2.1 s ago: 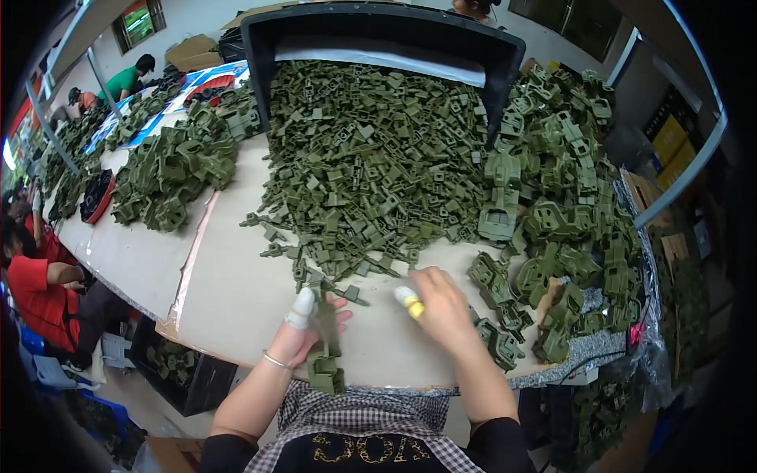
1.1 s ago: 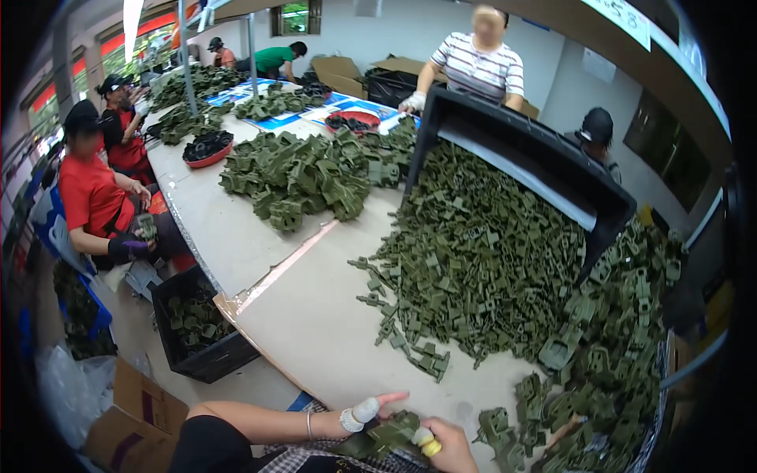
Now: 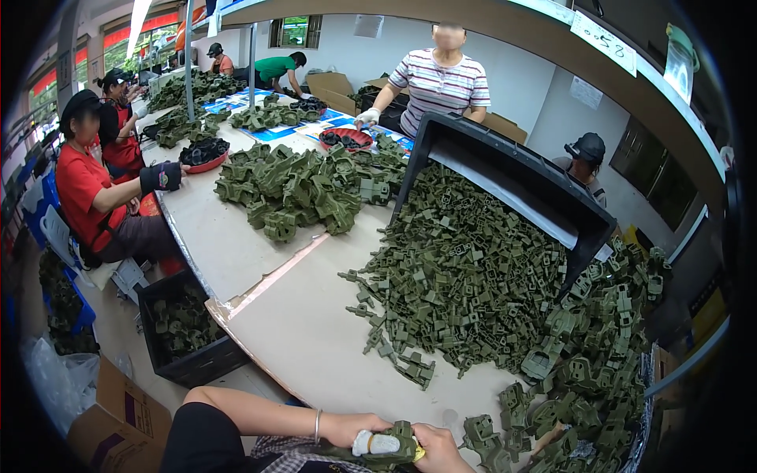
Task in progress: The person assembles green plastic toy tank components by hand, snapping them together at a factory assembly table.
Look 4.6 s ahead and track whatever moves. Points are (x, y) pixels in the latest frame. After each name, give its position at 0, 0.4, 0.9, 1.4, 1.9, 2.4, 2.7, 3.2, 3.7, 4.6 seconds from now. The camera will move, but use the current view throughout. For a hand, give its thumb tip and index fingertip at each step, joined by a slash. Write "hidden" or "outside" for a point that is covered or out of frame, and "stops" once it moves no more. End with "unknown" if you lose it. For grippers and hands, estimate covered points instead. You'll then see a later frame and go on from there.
green toy hull half-shell: (381, 445) (391, 441) (390, 449) (363, 426) (343, 420) (357, 361) (385, 362) (441, 417) (446, 417) (365, 380)
green toy hull half-shell: (485, 442) (485, 442) (485, 442) (485, 442) (485, 442) (485, 442) (485, 442) (485, 442) (485, 442) (471, 434)
small green plastic axle piece: hidden hidden hidden (410, 423) (377, 410) (399, 349) hidden hidden hidden (339, 367)
small green plastic axle piece: (419, 370) (419, 370) (419, 370) (419, 370) (422, 375) (413, 390) (377, 397) hidden hidden (390, 410)
left hand: (383, 455)/(403, 441) (392, 443)/(408, 429) (381, 459)/(396, 443) (390, 397)/(398, 431) (325, 429)/(336, 442) (316, 362)/(350, 376) (350, 372)/(374, 376) (394, 435)/(409, 392) (401, 437)/(414, 399) (346, 377)/(387, 366)
right hand: (404, 442)/(400, 431) (410, 444)/(408, 428) (410, 446)/(410, 435) (419, 438)/(420, 423) (427, 395)/(435, 380) (425, 413)/(428, 393) (393, 421)/(383, 402) (398, 426)/(400, 414) (396, 420)/(399, 411) (478, 446)/(506, 438)

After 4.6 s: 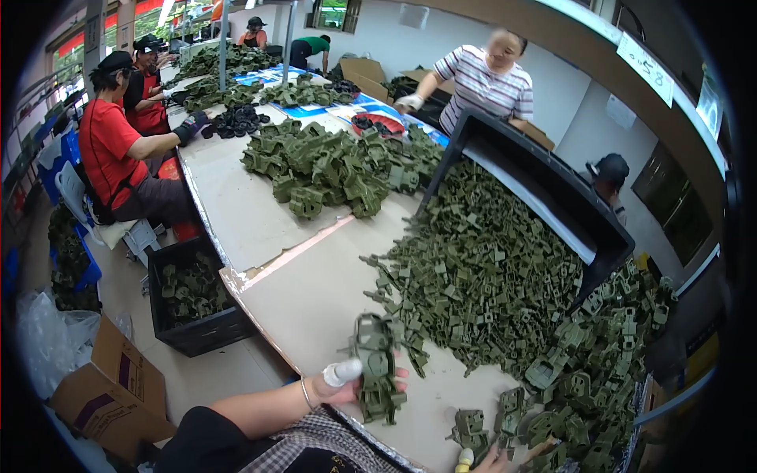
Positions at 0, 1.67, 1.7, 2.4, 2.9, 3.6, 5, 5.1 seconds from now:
green toy hull half-shell: (375, 367) (380, 376) (380, 377) (399, 392) (388, 395) (388, 396) (410, 393) (417, 393)
green toy hull half-shell: (470, 434) (401, 388) (403, 390) (419, 398) (409, 400) (407, 402) (417, 386) (424, 385)
left hand: (357, 361)/(398, 355) (365, 359)/(395, 357) (365, 357)/(396, 359) (394, 396)/(402, 372) (389, 394)/(396, 371) (392, 377)/(404, 375) (387, 377)/(416, 356) (369, 371)/(393, 352)
right hand: (475, 446)/(502, 442) (367, 432)/(420, 398) (372, 432)/(428, 396) (398, 405)/(444, 371) (399, 397)/(437, 368) (400, 392)/(439, 365) (428, 413)/(431, 382) (437, 410)/(440, 380)

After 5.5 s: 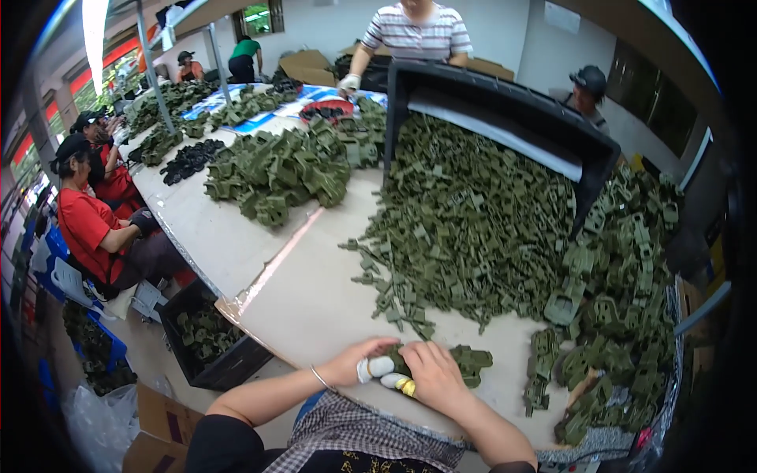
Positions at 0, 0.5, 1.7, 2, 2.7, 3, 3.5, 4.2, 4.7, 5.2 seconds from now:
green toy hull half-shell: (438, 368) (432, 365) (437, 363) (436, 359) (322, 192) (278, 147) hidden hidden hidden hidden
green toy hull half-shell: (442, 361) (436, 358) (440, 357) (439, 354) (323, 184) (279, 139) hidden hidden hidden hidden
green toy hull half-shell: (541, 370) (541, 370) (541, 370) (541, 370) (541, 370) (539, 369) (451, 353) (515, 386) (590, 460) (599, 434)
left hand: (387, 367)/(398, 340) (393, 365)/(401, 339) (392, 367)/(403, 339) (393, 368)/(401, 340) (277, 210)/(287, 204) (302, 220)/(314, 221) (417, 350)/(434, 339) (495, 466)/outside outside (424, 388)/(460, 411)
right hand: (400, 377)/(404, 352) (407, 371)/(408, 334) (406, 376)/(413, 335) (407, 373)/(410, 339) (517, 387)/(537, 362) (526, 390)/(571, 374) (483, 389)/(452, 374) (537, 421)/(530, 406) outside/(573, 468) (576, 448)/(588, 446)

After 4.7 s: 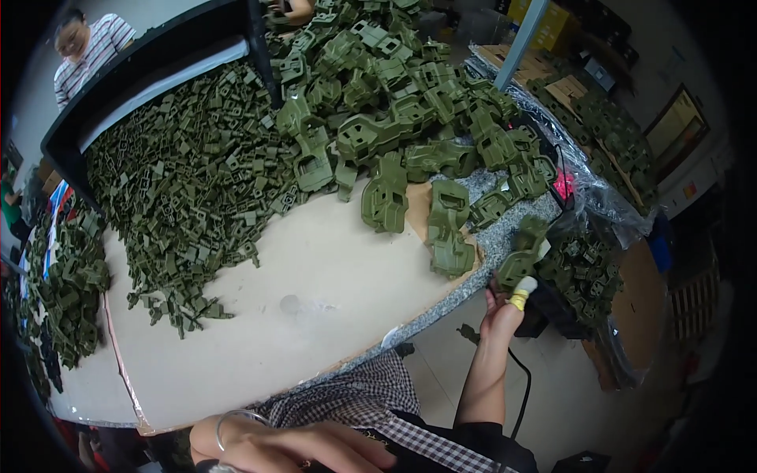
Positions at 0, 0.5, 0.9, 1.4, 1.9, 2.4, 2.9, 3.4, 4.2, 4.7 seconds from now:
green toy hull half-shell: (520, 257) (501, 230) stops
green toy hull half-shell: (448, 228) (448, 228) (445, 221) (211, 346) (269, 366) (278, 366) (244, 401) (236, 390) (294, 380) (282, 388)
small green plastic axle piece: (213, 310) (213, 310) (213, 310) (213, 310) (213, 310) (213, 310) (213, 310) (231, 357) hidden hidden
left hand: outside (194, 392)/(247, 384) (187, 386)/(224, 373) (169, 364)/(180, 328) (233, 360)/(232, 340) (266, 371)/(239, 340) (200, 384)/(241, 361) (231, 392)/(241, 370) (290, 393)/(289, 365) (280, 401)/(276, 383)
right hand: (524, 285)/(512, 274) (492, 257)/(503, 245) (425, 256)/(463, 227) (267, 396)/(242, 376) (263, 351)/(254, 310) (270, 351)/(255, 316) (253, 320)/(245, 301) (261, 361)/(256, 351) (295, 376)/(287, 366) (294, 379)/(279, 375)

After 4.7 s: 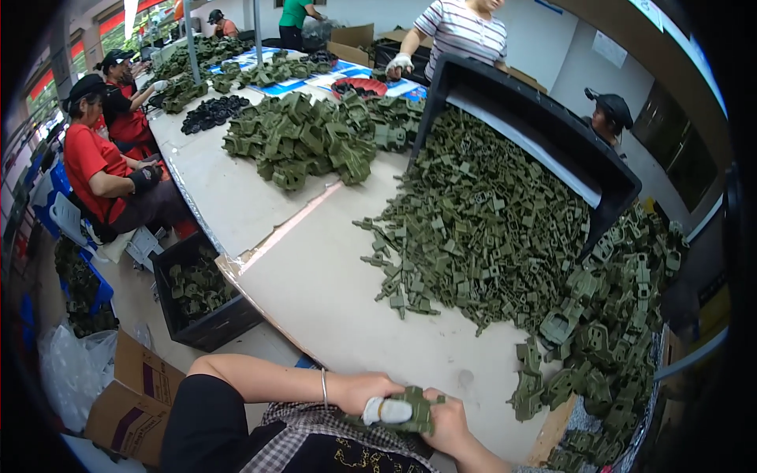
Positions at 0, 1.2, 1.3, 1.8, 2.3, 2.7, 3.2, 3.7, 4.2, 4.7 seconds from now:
green toy hull half-shell: (400, 412) (403, 310) (423, 317) (442, 339) (470, 401) (439, 355) (389, 347) (394, 347) (380, 339) (390, 350)
green toy hull half-shell: (528, 380) (528, 380) (528, 380) (528, 380) (528, 380) (528, 380) (528, 377) (487, 364) (406, 367) (417, 353)
small green plastic axle piece: hidden (391, 359) (401, 363) hidden hidden hidden (395, 392) (407, 387) hidden hidden
left hand: (394, 418)/(402, 404) (371, 356)/(382, 339) (381, 359)/(392, 341) (398, 380)/(407, 354) (419, 409)/(431, 372) (390, 392)/(404, 352) (363, 335)/(394, 340) (365, 318)/(405, 328) (369, 329)/(398, 326) (396, 338)/(412, 334)
right hand: (414, 415)/(411, 404) (405, 383)/(395, 367) (408, 382)/(402, 367) (407, 392)/(418, 381) (402, 393)/(413, 378) (403, 396)/(403, 379) (515, 413)/(538, 401) (465, 409)/(498, 389) (389, 413)/(433, 379) (395, 397)/(437, 361)

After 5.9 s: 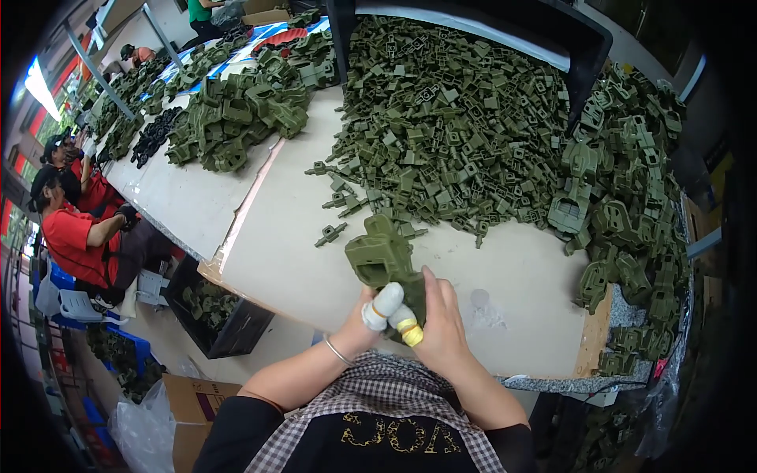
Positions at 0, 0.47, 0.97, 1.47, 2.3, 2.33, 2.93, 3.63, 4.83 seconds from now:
green toy hull half-shell: (376, 272) (367, 278) (420, 305) (414, 313) (434, 299) (435, 298) (430, 296) (261, 137) hidden
green toy hull half-shell: (396, 272) (379, 271) (430, 295) (424, 302) (437, 288) (438, 286) (437, 286) (268, 129) hidden
green toy hull half-shell: (572, 197) (572, 197) (572, 197) (572, 197) (572, 197) (572, 197) (572, 197) (578, 191) (415, 333)
left hand: (384, 280)/(397, 266) (361, 302)/(379, 277) (417, 308)/(424, 280) (403, 306)/(411, 289) (381, 302)/(389, 267) (381, 303)/(389, 268) (381, 297)/(387, 273) (255, 169)/(267, 172) (386, 314)/(405, 284)
right hand: (403, 323)/(429, 268) (411, 328)/(418, 283) (428, 322)/(433, 281) (419, 326)/(423, 283) (410, 309)/(407, 269) (411, 310)/(408, 269) (415, 297)/(411, 264) (560, 229)/(582, 201) (393, 338)/(415, 289)

